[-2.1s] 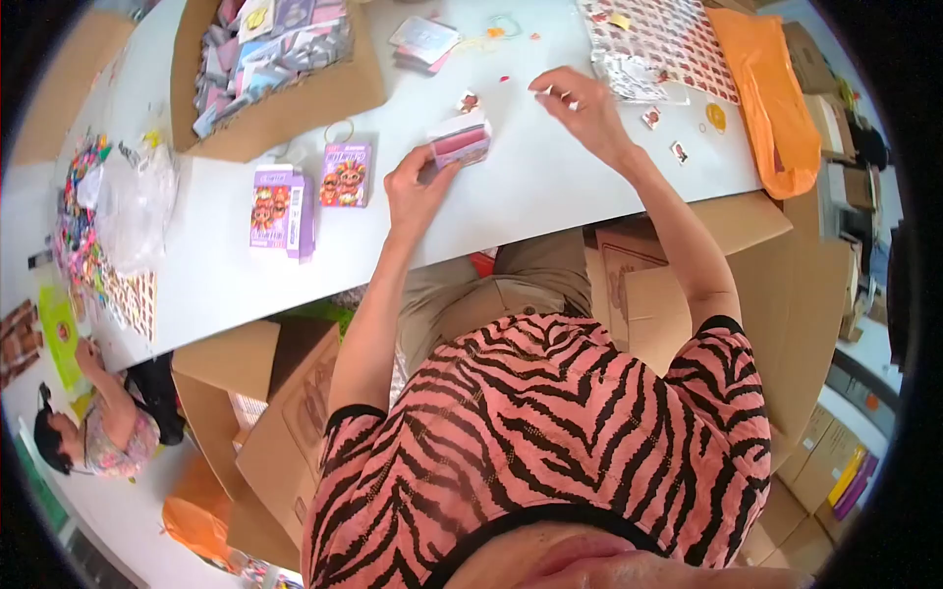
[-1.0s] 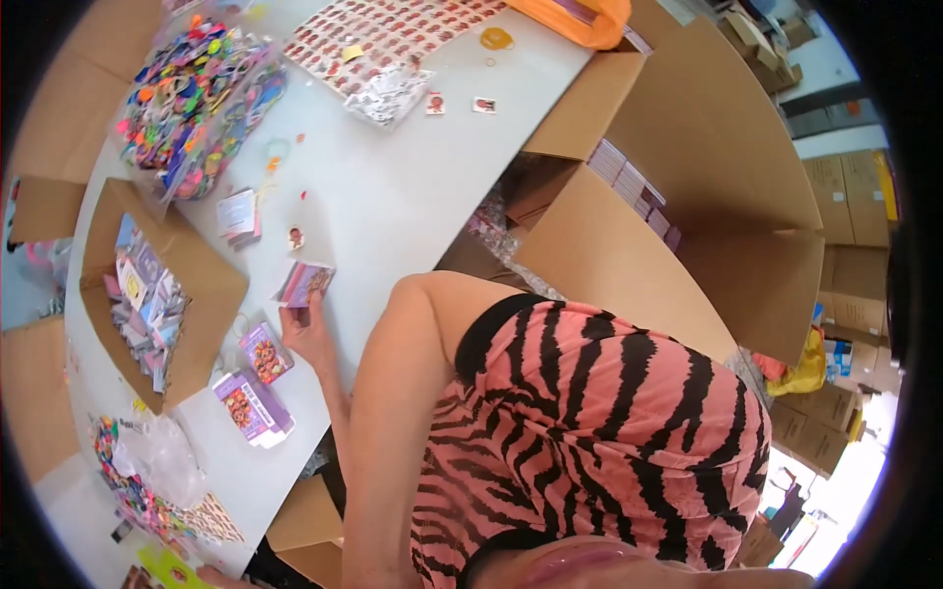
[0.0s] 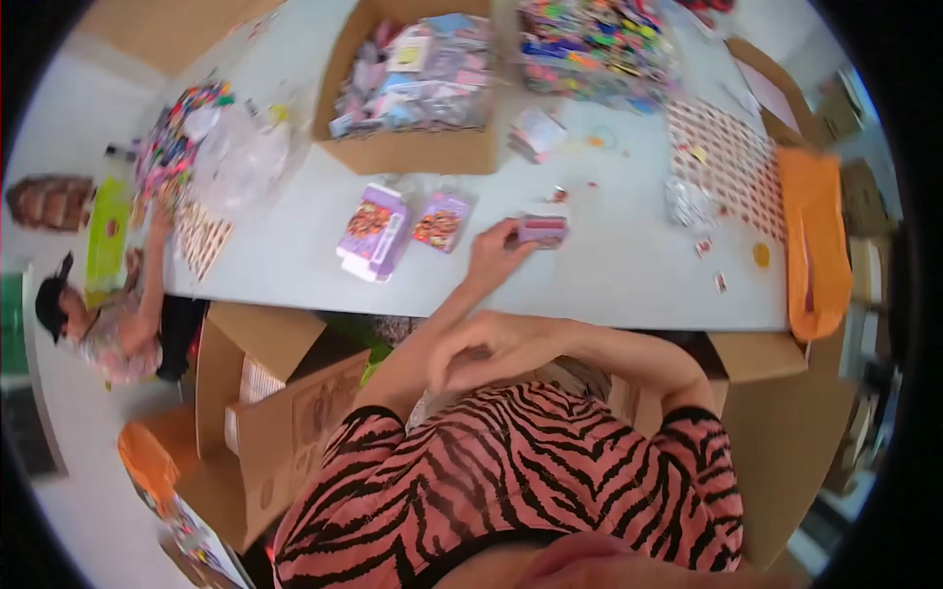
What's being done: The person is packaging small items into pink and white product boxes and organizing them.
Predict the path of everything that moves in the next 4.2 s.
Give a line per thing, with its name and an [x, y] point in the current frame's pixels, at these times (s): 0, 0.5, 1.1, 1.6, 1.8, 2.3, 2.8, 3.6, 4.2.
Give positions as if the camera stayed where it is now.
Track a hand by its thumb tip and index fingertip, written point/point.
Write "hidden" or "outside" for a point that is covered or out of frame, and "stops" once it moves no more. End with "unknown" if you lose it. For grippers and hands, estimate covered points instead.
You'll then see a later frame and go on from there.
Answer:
purple cartoon product box: [541, 230] [557, 225] [564, 225] [564, 222] [563, 224] [548, 229] [551, 227] [558, 232] [545, 237]
light blue card packet: hidden hidden hidden hidden hidden hidden hidden [423, 114] [462, 35]
left hand: [532, 247]/[525, 227] [544, 247]/[533, 227] [554, 249]/[545, 229] [552, 248]/[542, 229] [554, 250]/[543, 234] [532, 247]/[522, 228] [534, 244]/[525, 228] [545, 248]/[534, 228] [533, 253]/[523, 234]
right hand: [454, 388]/[437, 391] [527, 337]/[512, 343] [610, 362]/[586, 374] [591, 394]/[577, 408] [591, 396]/[578, 406] [595, 354]/[565, 343] [479, 102]/[468, 97] [421, 90]/[427, 91] [445, 64]/[444, 53]

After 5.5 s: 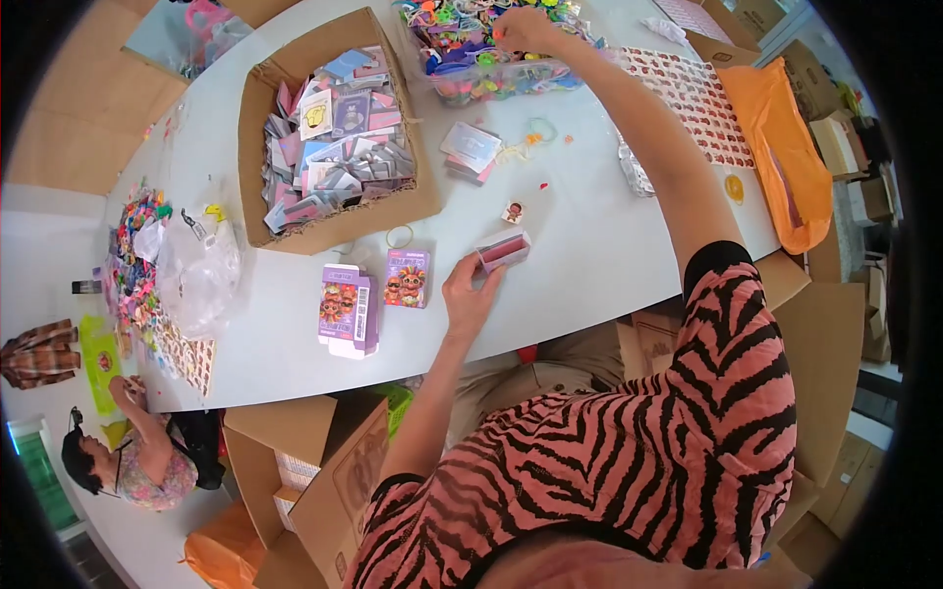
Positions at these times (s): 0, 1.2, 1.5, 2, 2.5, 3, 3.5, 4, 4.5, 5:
light blue ring with orange charm: [538, 133] [538, 133] [538, 133] [538, 133] [538, 133] [539, 133] [553, 124] [508, 241] [511, 234] [514, 228]
small green trinket: hidden [494, 44] [500, 91] [511, 237] hidden hidden hidden hidden hidden hidden
right hand: [498, 46]/[502, 42] [494, 39]/[502, 40] [499, 24]/[505, 27] [523, 231]/[523, 228] [519, 227]/[510, 221] [539, 133]/[533, 124] [559, 128]/[555, 125] [513, 245]/[504, 241] [518, 240]/[503, 236] [530, 225]/[522, 215]

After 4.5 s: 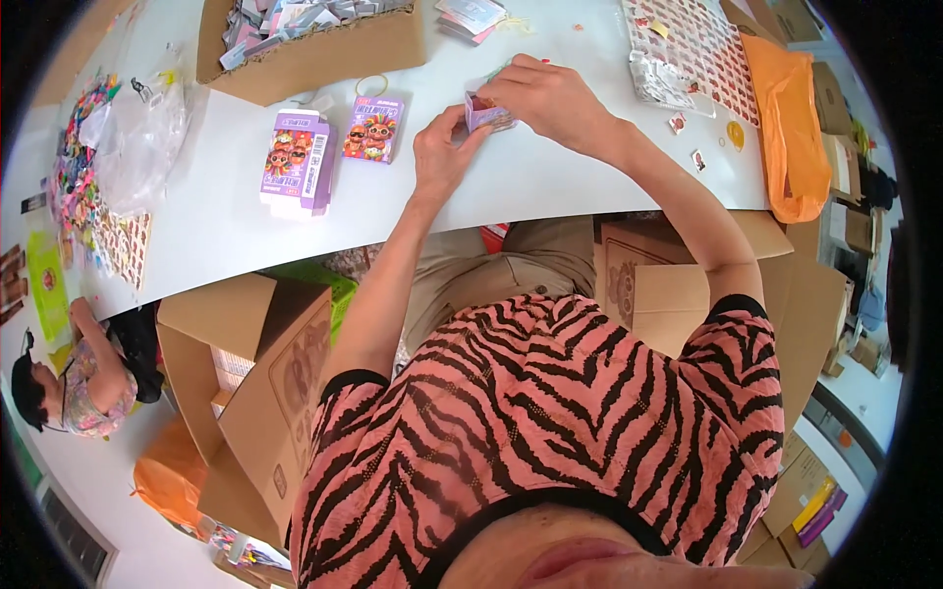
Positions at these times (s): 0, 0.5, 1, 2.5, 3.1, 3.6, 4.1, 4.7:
purple cartoon product box: [488, 113] [495, 110] [496, 108] [532, 181] [484, 181] [496, 181] [510, 158] [526, 174]
small yellow packet: hidden hidden hidden hidden [662, 30] [658, 49] [647, 90] hidden
left hand: [486, 131]/[471, 111] [487, 131]/[472, 113] [486, 131]/[472, 111] [512, 205]/[504, 177] [481, 204]/[472, 177] [492, 202]/[483, 175] [500, 182]/[490, 156] [512, 198]/[506, 168]
right hand: [505, 102]/[489, 95] [523, 86]/[515, 75] [534, 88]/[525, 67] [568, 199]/[567, 148] [673, 35]/[666, 23] [632, 16]/[644, 12] [661, 99]/[653, 89] [597, 140]/[592, 140]

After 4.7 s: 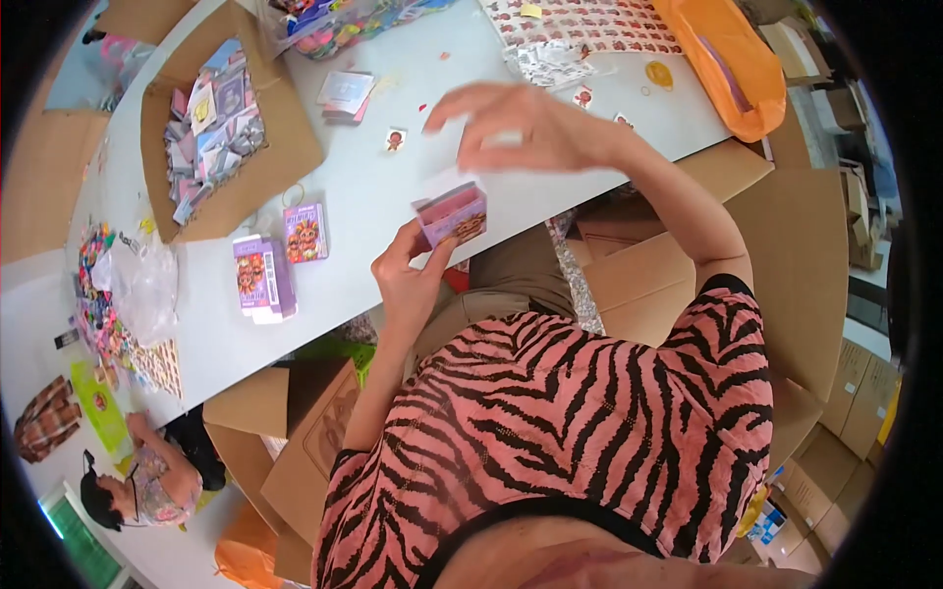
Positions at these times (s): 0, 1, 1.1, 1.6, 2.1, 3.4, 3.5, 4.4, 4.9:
purple cartoon product box: [451, 215] [442, 214] [440, 214] [441, 213] [441, 211] [439, 247] [440, 266] [456, 317] [454, 318]
right hand: [477, 162]/[477, 163] [563, 54]/[562, 51] [552, 53]/[547, 44] [533, 56]/[532, 50] [541, 35]/[540, 31] [460, 231]/[431, 202] [464, 248]/[437, 223] [478, 302]/[461, 279] [471, 302]/[444, 278]

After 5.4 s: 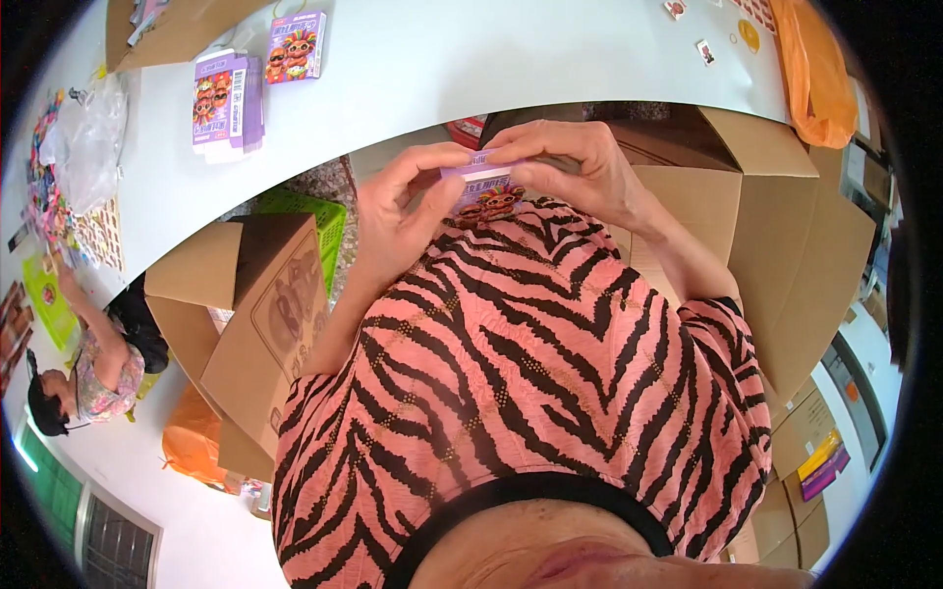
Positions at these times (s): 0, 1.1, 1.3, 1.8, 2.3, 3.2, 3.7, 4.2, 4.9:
purple cartoon product box: [480, 190] [488, 185] [486, 182] [482, 183] [464, 116] outside [317, 13] [310, 20] [274, 19]
purple cartoon product box: [221, 103] [221, 103] [221, 103] [221, 103] [221, 103] [221, 103] [221, 103] [235, 80] [262, 77]
left hand: [462, 184]/[462, 156] [470, 173]/[470, 154] [462, 181]/[464, 159] [456, 180]/[456, 156] [474, 162]/[422, 65] [350, 65]/[288, 33] [340, 84]/[270, 62] [263, 88]/[188, 86] [272, 83]/[226, 56]
right hand: [516, 174]/[494, 158] [518, 160]/[499, 155] [521, 174]/[497, 158] [508, 175]/[484, 152] [483, 92]/[463, 76] outside [316, 15]/outside [344, 51]/outside [377, 23]/outside

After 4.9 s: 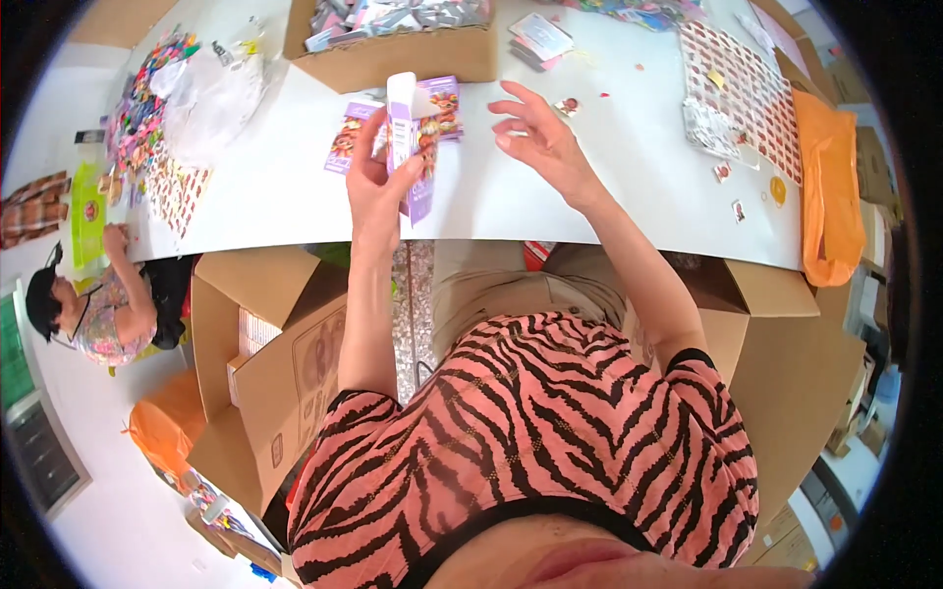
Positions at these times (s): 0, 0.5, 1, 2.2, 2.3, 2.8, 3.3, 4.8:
purple cartoon product box: [410, 149] [520, 184] [534, 179] [564, 229] [561, 227] [556, 233] [566, 239] [563, 253]
left hand: [422, 158]/[382, 115] [501, 165]/[518, 138] [559, 201]/[548, 157] [567, 237]/[540, 180] [574, 234]/[537, 170] [572, 260]/[577, 224] [574, 267]/[580, 234] [579, 271]/[577, 246]
right hand: [501, 145]/[505, 89] [546, 165]/[534, 114] [564, 185]/[546, 130] [575, 235]/[578, 221] [570, 236]/[574, 221] [581, 235]/[586, 198] [589, 228]/[584, 162] [585, 228]/[568, 216]

